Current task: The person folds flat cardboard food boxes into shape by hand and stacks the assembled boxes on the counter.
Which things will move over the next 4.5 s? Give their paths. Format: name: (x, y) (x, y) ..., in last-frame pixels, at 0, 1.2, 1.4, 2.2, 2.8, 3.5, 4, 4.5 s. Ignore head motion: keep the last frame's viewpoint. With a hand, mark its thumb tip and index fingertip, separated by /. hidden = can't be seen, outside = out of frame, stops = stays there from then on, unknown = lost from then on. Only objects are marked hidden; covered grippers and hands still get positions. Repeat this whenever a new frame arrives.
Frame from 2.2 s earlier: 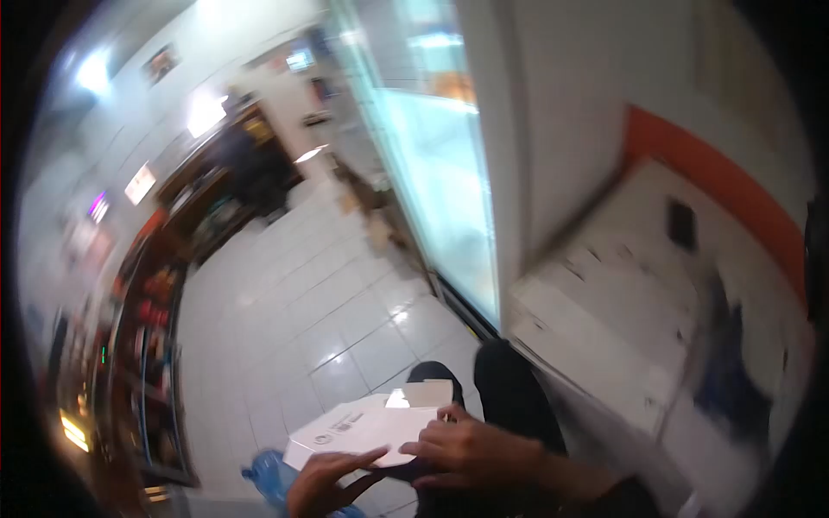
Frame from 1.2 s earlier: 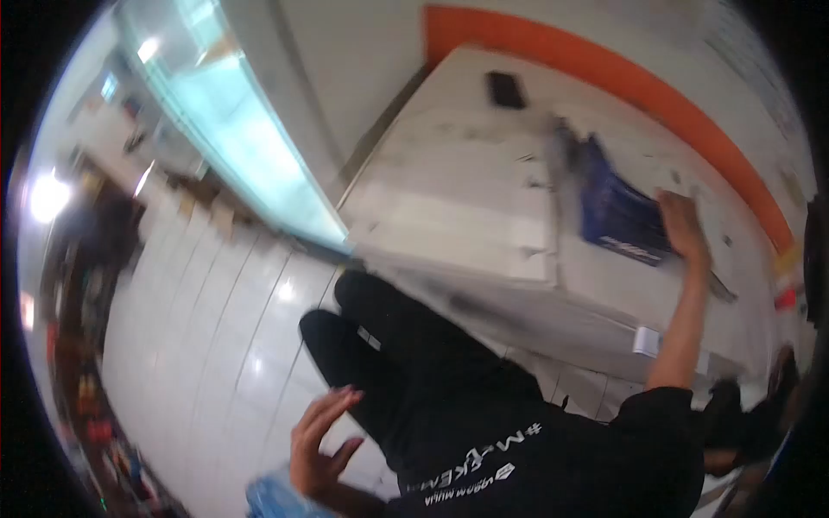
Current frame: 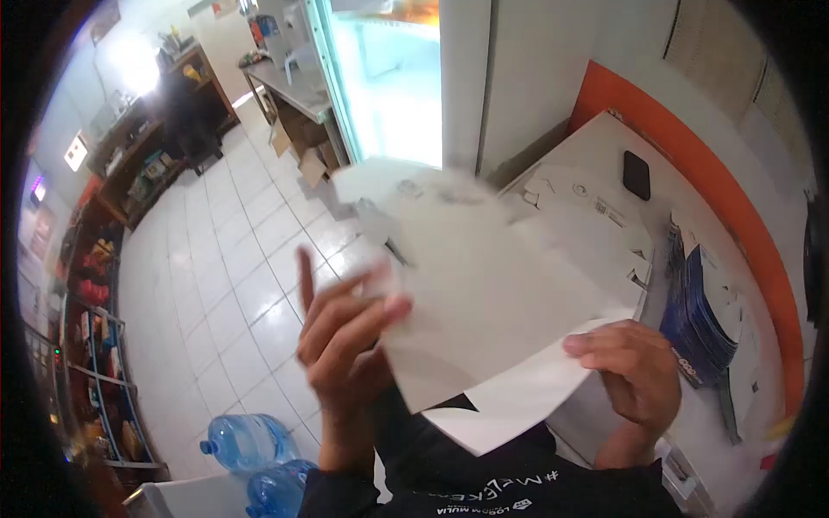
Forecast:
white and blue cardboard food box: (479, 298) (395, 370) (387, 366) (358, 364) (346, 364) (334, 358) (359, 332) (342, 342)
left hand: (416, 321)/(402, 293) (367, 427)/(372, 373) (380, 425)/(365, 377) (381, 405)/(371, 369) (374, 408)/(366, 371) (377, 418)/(374, 371) (401, 409)/(408, 383) (317, 383)/(305, 346)
right hand: (589, 365)/(585, 359) (395, 409)/(385, 386) (391, 428)/(382, 414) (397, 414)/(384, 400) (393, 408)/(372, 395) (391, 408)/(381, 405) (420, 308)/(433, 273) (363, 403)/(354, 395)

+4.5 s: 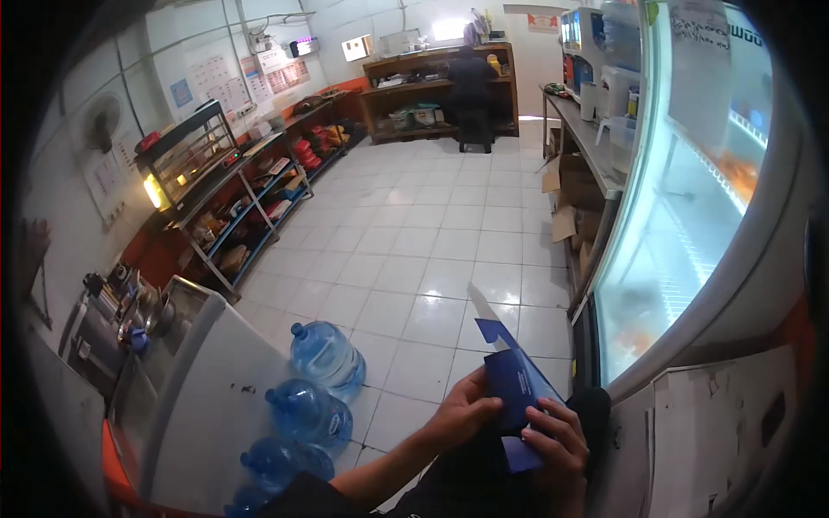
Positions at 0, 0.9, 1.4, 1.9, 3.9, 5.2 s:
white and blue cardboard food box: (518, 382) (514, 326) hidden hidden hidden hidden
white and blue cardboard food box: (706, 440) (706, 440) (706, 440) hidden (718, 433) (521, 337)
left hand: (498, 398)/(511, 365) (536, 443)/(553, 418) (559, 482)/(574, 476) (554, 516)/(566, 515) outside (515, 441)/(540, 400)
right hand: (521, 440)/(528, 430) (555, 438)/(592, 406) unknown

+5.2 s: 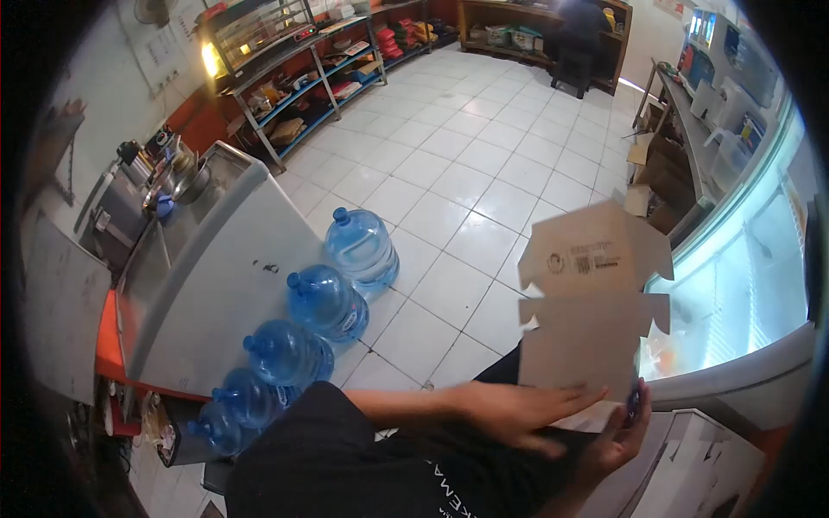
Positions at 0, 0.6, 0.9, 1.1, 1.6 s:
white and blue cardboard food box: (593, 311) (546, 386) (534, 370) (534, 366) (595, 415)
left hand: (558, 430)/(599, 396) (523, 415)/(531, 417) (542, 409)/(565, 393) (546, 409)/(583, 376) (480, 457)/(532, 458)
right hand: (628, 408)/(641, 387) (591, 439)/(591, 443) (563, 426)/(581, 414) (563, 416)/(581, 406) (590, 500)/(604, 489)

